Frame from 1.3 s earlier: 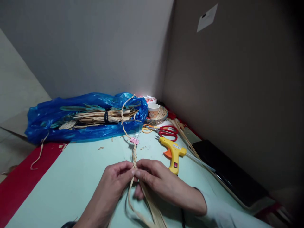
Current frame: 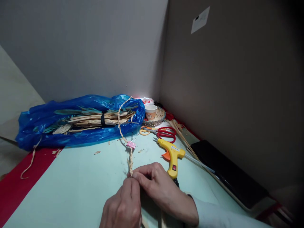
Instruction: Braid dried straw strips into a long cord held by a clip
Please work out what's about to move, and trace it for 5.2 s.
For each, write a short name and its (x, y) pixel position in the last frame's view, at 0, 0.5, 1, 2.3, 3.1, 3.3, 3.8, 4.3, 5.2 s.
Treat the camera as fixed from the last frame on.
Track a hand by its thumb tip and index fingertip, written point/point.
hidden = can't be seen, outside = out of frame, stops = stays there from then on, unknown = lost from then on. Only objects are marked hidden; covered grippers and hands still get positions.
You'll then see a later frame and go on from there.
left hand: (129, 191)/(138, 190) (126, 172)/(127, 171) (136, 174)/(133, 182) (141, 182)/(136, 176) (138, 180)/(135, 190) (136, 179)/(136, 191) (137, 186)/(140, 186) (130, 190)/(136, 182) (136, 179)/(132, 183)
right hand: (134, 174)/(145, 188) (135, 176)/(133, 192) (140, 179)/(137, 194) (131, 178)/(137, 191) (137, 181)/(139, 188) (134, 185)/(138, 189) (137, 180)/(140, 188) (135, 182)/(138, 181) (141, 189)/(145, 198)

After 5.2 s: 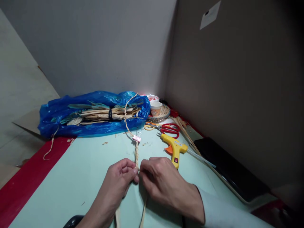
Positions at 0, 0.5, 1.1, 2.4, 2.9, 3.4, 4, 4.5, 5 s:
left hand: (140, 167)/(136, 170) (140, 167)/(137, 170) (141, 168)/(134, 164) (142, 167)/(139, 175) (143, 170)/(137, 180) (139, 169)/(136, 181) (142, 176)/(139, 176) (137, 178)/(137, 189) (132, 169)/(132, 171)
right hand: (144, 175)/(148, 183) (138, 193)/(135, 191) (139, 170)/(141, 181) (137, 172)/(136, 177) (144, 173)/(145, 179) (142, 200)/(133, 190) (136, 168)/(139, 177) (140, 171)/(140, 186) (136, 172)/(135, 186)

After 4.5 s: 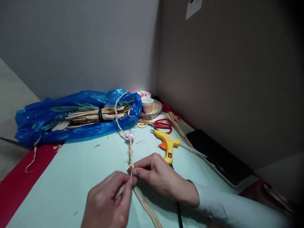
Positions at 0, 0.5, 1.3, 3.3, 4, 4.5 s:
left hand: (131, 179)/(132, 190) (125, 170)/(126, 173) (137, 172)/(128, 185) (127, 173)/(127, 188) (137, 178)/(129, 185) (135, 176)/(132, 182)
right hand: (133, 171)/(135, 187) (130, 173)/(130, 187) (139, 181)/(143, 189) (133, 177)/(132, 181) (137, 183)/(141, 190) (134, 171)/(136, 180)

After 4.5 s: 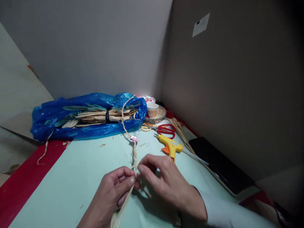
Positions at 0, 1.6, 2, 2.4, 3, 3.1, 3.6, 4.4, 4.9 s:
braided straw cord: (135, 152) (134, 152) (136, 151) (136, 151) (137, 154) (137, 156) (136, 158) (133, 158) (137, 156)
left hand: (140, 175)/(136, 181) (136, 184)/(135, 200) (142, 181)/(138, 187) (140, 180)/(136, 190) (143, 180)/(141, 193) (144, 183)/(140, 194) (141, 180)/(136, 188) (139, 179)/(137, 186) (138, 182)/(132, 195)
right hand: (139, 170)/(140, 179) (139, 181)/(138, 193) (140, 180)/(137, 179) (138, 184)/(139, 182) (136, 187)/(141, 186) (137, 191)/(141, 185) (147, 185)/(146, 192) (137, 179)/(134, 180) (141, 179)/(139, 190)

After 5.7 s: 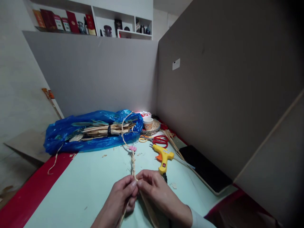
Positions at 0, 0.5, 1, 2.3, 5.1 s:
braided straw cord: (133, 161) (132, 162) (130, 161) (132, 162) (127, 157)
left hand: (141, 179)/(137, 189) (137, 183)/(133, 199) (136, 182)/(137, 192) (129, 192)/(134, 191) (114, 177)/(108, 188)
right hand: (136, 182)/(133, 187) (139, 185)/(139, 195) (133, 198)/(135, 204) (134, 186)/(133, 196) (131, 140)/(131, 140)

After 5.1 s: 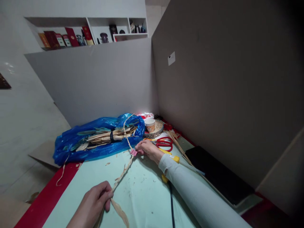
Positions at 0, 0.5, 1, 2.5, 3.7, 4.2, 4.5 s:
braided straw cord: (128, 165) (118, 139) (139, 138) (136, 134) (135, 137) (137, 136) (138, 137)
left hand: (115, 188)/(109, 201) (103, 149)/(99, 152) (133, 152)/(134, 153) (137, 160)/(133, 166) (141, 179)/(146, 179) (139, 160)/(135, 167) (139, 164)/(136, 170)

